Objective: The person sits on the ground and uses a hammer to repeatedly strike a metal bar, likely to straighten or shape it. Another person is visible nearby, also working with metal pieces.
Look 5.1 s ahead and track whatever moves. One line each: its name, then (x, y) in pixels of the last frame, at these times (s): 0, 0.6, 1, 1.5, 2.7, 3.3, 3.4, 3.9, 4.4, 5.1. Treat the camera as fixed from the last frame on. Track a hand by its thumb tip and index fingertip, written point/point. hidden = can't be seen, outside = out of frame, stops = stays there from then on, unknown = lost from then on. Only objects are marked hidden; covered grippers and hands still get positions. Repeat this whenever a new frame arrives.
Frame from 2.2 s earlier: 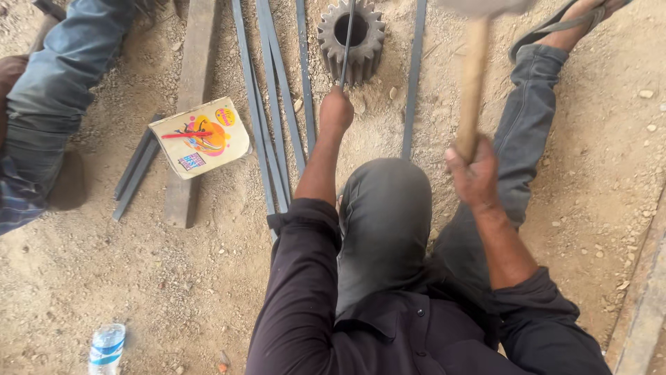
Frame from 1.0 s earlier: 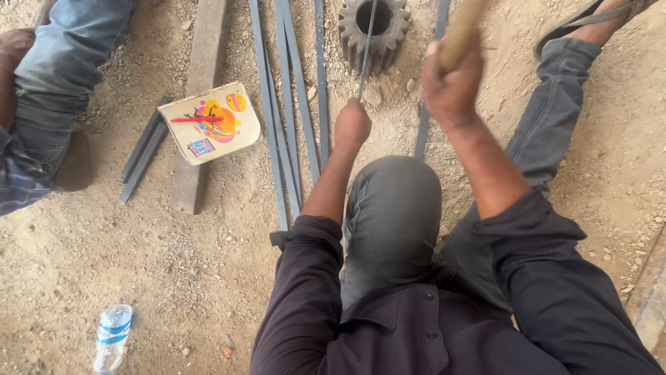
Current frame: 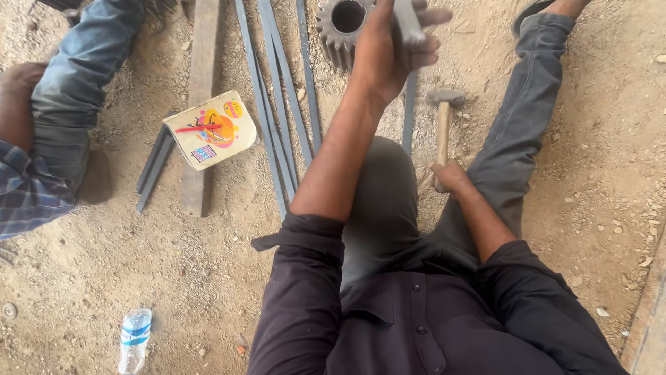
wooden-handled hammer: (443, 133) (445, 131) (450, 132) (463, 43) (457, 131) (452, 135) (452, 134) (452, 132) (456, 132) (427, 45)
long flat metal bar: (407, 19) (421, 22) (370, 53) (341, 51) (382, 47) (410, 34) (412, 38) (404, 34) (375, 60) (343, 59)
left hand: outside/(424, 4) outside (372, 60)/(382, 64) (339, 106)/(335, 109) (376, 56)/(398, 63) (383, 11)/(419, 11) (389, 11)/(418, 15) (384, 14)/(410, 23) (363, 42)/(381, 54) (343, 102)/(348, 109)
right hand: (432, 164)/(435, 173) (430, 162)/(433, 171) (438, 154)/(440, 157) (440, 109)/(446, 103) (429, 164)/(435, 172) (427, 163)/(434, 176) (427, 164)/(434, 176) (428, 163)/(434, 175) (440, 151)/(438, 154) (412, 100)/(422, 87)

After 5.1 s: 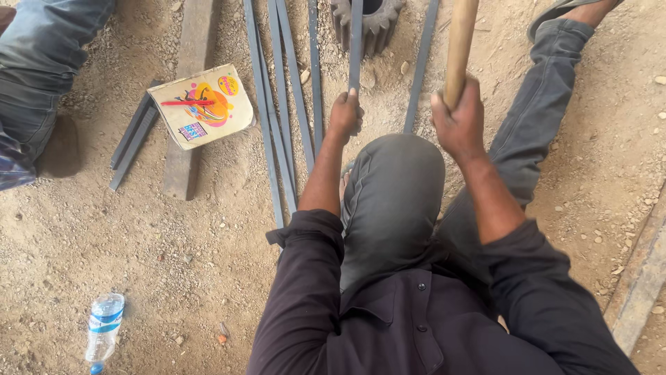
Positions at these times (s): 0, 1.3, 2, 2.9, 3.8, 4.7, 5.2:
wooden-handled hammer: (461, 42) (451, 121) (458, 139) (459, 116) (422, 38) (461, 130) (476, 109)
long flat metal bar: (356, 44) (360, 46) (441, 92) (339, 107) (331, 124) (360, 133) (462, 135)
left hand: (352, 90)/(356, 99) (357, 98)/(361, 112) (430, 54)/(430, 71) (329, 195)/(331, 205) (310, 245)/(311, 260) (346, 185)/(355, 212) (436, 107)/(470, 132)
right hand: (436, 99)/(447, 86) (432, 159)/(431, 150) (430, 168)/(438, 173) (442, 160)/(449, 157) (408, 55)/(424, 31) (437, 159)/(442, 169) (432, 148)/(434, 148)

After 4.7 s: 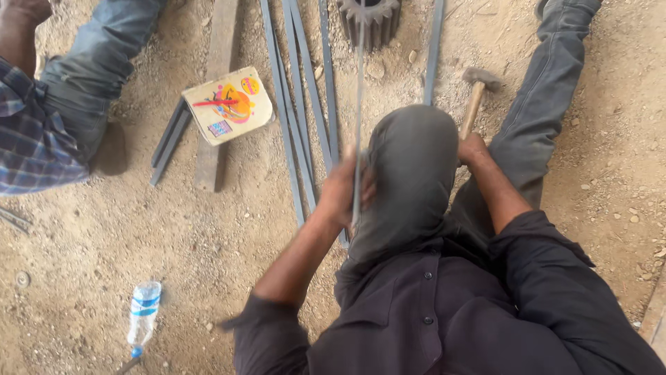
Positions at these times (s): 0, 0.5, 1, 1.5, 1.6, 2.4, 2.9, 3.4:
wooden-handled hammer: (471, 109) (483, 85) (479, 89) (477, 107) (480, 108) (427, 8) (449, 37) (478, 103)
long flat metal bar: (360, 99) (446, 78) (440, 82) (359, 108) (351, 113) (331, 130) (337, 120) (401, 81)
left hand: (350, 150)/(359, 174) (419, 53)/(453, 74) (413, 55)/(442, 70) (356, 161)/(363, 178) (341, 193)/(344, 210) (296, 270)/(300, 291) (315, 248)/(317, 264) (388, 96)/(407, 113)
right hand: (448, 139)/(455, 150) (442, 127)/(445, 129) (442, 128)/(446, 122) (457, 124)/(451, 128) (460, 124)/(459, 129) outside/(424, 3) (444, 87)/(452, 84) (452, 137)/(476, 130)

